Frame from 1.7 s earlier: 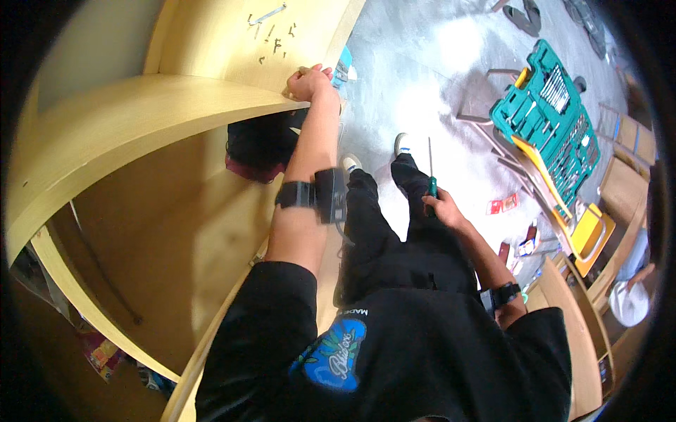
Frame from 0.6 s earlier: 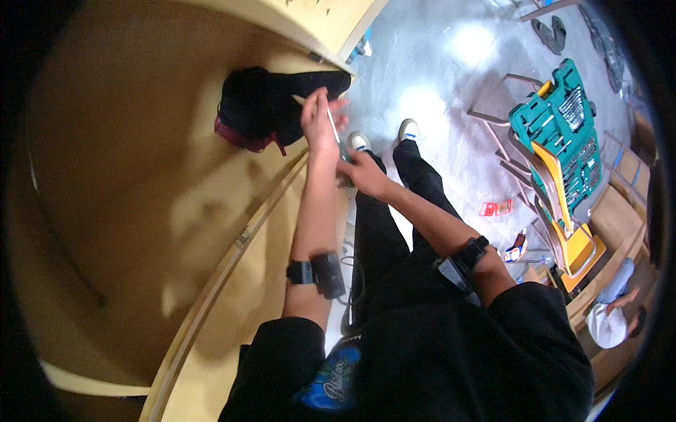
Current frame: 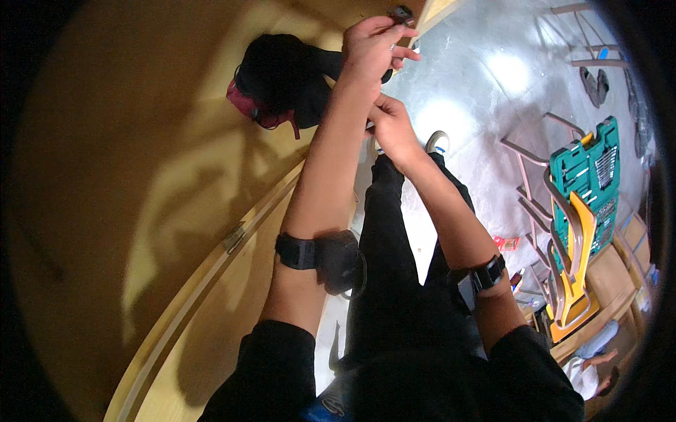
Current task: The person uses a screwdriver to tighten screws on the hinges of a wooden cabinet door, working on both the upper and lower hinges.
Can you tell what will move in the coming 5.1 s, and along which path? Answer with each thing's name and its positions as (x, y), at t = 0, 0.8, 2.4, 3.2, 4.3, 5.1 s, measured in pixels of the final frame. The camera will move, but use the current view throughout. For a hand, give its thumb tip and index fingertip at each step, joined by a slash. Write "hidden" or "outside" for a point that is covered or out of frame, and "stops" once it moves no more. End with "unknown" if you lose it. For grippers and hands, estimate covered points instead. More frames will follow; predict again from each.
green-handled screwdriver: (392, 129) (402, 109) (393, 103) (369, 106) (327, 70) (330, 62)
left hand: (400, 27)/(401, 24) (413, 29)/(415, 26) (407, 28)/(404, 20) (400, 32)/(400, 25) (358, 36)/(356, 42) (368, 24)/(368, 36)
right hand: (360, 102)/(352, 110) (406, 107)/(400, 96) (399, 120)/(394, 108) (382, 122)/(378, 111) (300, 93)/(311, 91) (286, 103)/(297, 81)

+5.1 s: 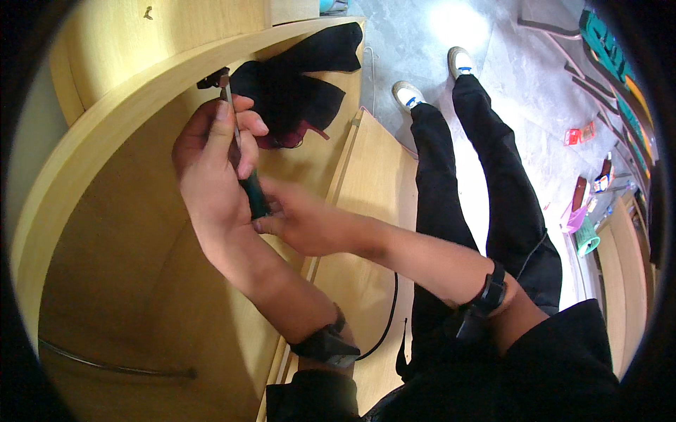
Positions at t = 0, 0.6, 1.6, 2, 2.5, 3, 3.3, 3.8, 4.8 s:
green-handled screwdriver: (243, 164) (243, 164) (252, 163) (250, 164) (247, 167) (265, 163) (269, 159) (245, 162) (244, 163)
left hand: (223, 102)/(243, 103) (222, 97)/(245, 99) (221, 89)/(248, 105) (215, 91)/(243, 112) (215, 100)/(241, 125) (229, 101)/(254, 131) (230, 102)/(262, 121) (223, 101)/(246, 123) (228, 96)/(252, 114)
right hand: (250, 221)/(242, 191) (257, 222)/(260, 202) (264, 217)/(263, 202) (262, 219)/(260, 200) (262, 220)/(253, 203) (277, 226)/(263, 195) (290, 197)/(291, 171) (264, 213)/(252, 200) (254, 219)/(251, 198)

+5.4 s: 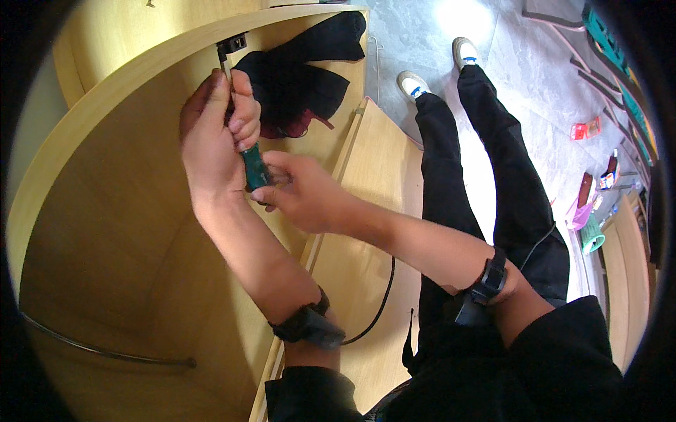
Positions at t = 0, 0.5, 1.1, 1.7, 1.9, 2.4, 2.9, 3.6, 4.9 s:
green-handled screwdriver: (245, 139) (245, 138) (259, 151) (246, 144) (248, 142) (245, 151) (248, 147) (264, 177) (260, 146)
left hand: (229, 72)/(252, 86) (223, 70)/(249, 84) (219, 68)/(248, 76) (219, 66)/(242, 77) (226, 64)/(248, 79) (220, 60)/(247, 76) (223, 57)/(251, 73) (225, 67)/(252, 79) (228, 73)/(253, 75)
right hand: (258, 196)/(254, 182) (258, 202)/(257, 184) (264, 189)/(269, 177) (256, 202)/(266, 173) (257, 201)/(257, 181) (258, 215)/(254, 193) (252, 210)/(256, 190) (267, 198)/(265, 190) (274, 197)/(274, 174)

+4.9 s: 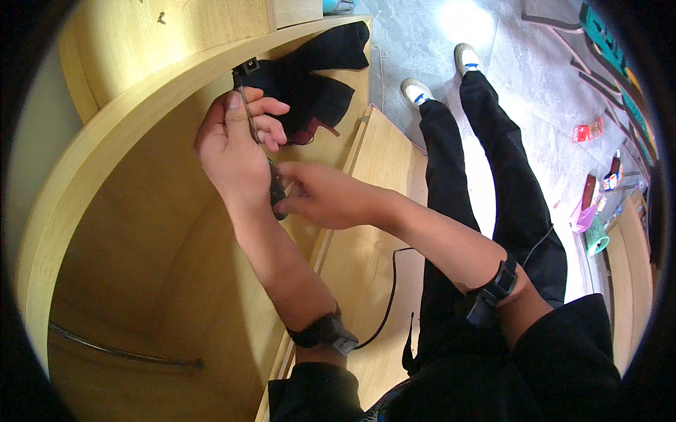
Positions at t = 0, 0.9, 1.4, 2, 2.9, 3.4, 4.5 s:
green-handled screwdriver: (267, 160) (269, 175) (267, 161) (267, 152) (370, 161) (382, 95) hidden
small black door catch: (246, 69) (246, 69) (246, 69) (246, 67) (307, 77) (289, 33) (254, 47)
left hand: (236, 93)/(259, 94) (234, 75)/(239, 74) (232, 72)/(245, 73) (237, 69)/(245, 64) (302, 75)/(306, 88) (274, 42)/(304, 21) (285, 53)/(289, 58)
right hand: (281, 207)/(280, 185) (269, 215)/(266, 210) (270, 208)/(265, 204) (287, 195)/(288, 180) (383, 196)/(378, 175) (432, 147)/(419, 87) unknown

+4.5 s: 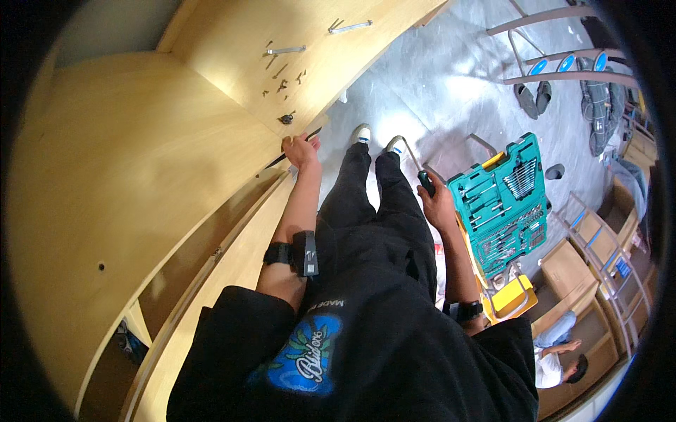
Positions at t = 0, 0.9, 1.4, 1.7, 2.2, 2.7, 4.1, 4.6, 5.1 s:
green-handled screwdriver: (420, 172) (509, 144) (576, 168) (569, 167) (600, 156) (630, 144) hidden hidden hidden
left hand: (297, 136)/(293, 135) (424, 91)/(420, 99) (591, 146)/(584, 140) (583, 159)/(582, 152) (606, 144)/(605, 136) (628, 124)/(625, 119) unknown
right hand: (421, 187)/(427, 173) (512, 157)/(505, 156) (563, 173)/(560, 169) (559, 166)/(555, 168) (598, 159)/(595, 160) (630, 149)/(629, 149) unknown

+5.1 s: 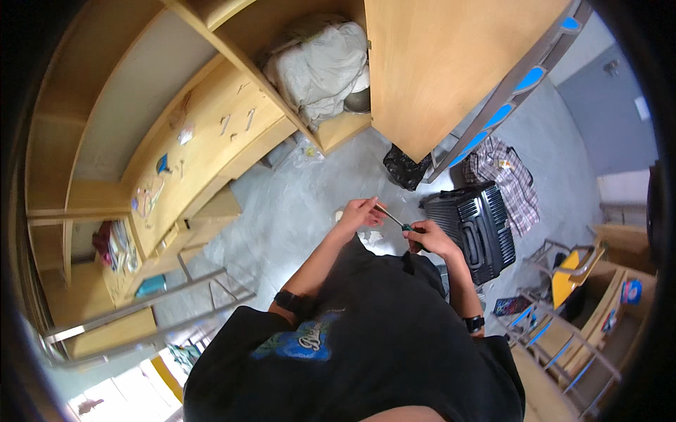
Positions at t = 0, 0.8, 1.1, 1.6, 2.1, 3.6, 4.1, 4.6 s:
green-handled screwdriver: (402, 226) (324, 170) (344, 168) (344, 158) (363, 141) (366, 136) stops
left hand: (373, 196)/(380, 206) (313, 147)/(321, 158) (340, 146)/(344, 154) (335, 141)/(341, 145) (351, 143)/(344, 140) (360, 146)/(357, 140) stops
right hand: (405, 232)/(411, 240) (328, 176)/(331, 184) (338, 168)/(340, 175) (338, 157)/(335, 154) (358, 138)/(353, 140) (373, 127)/(372, 126) stops

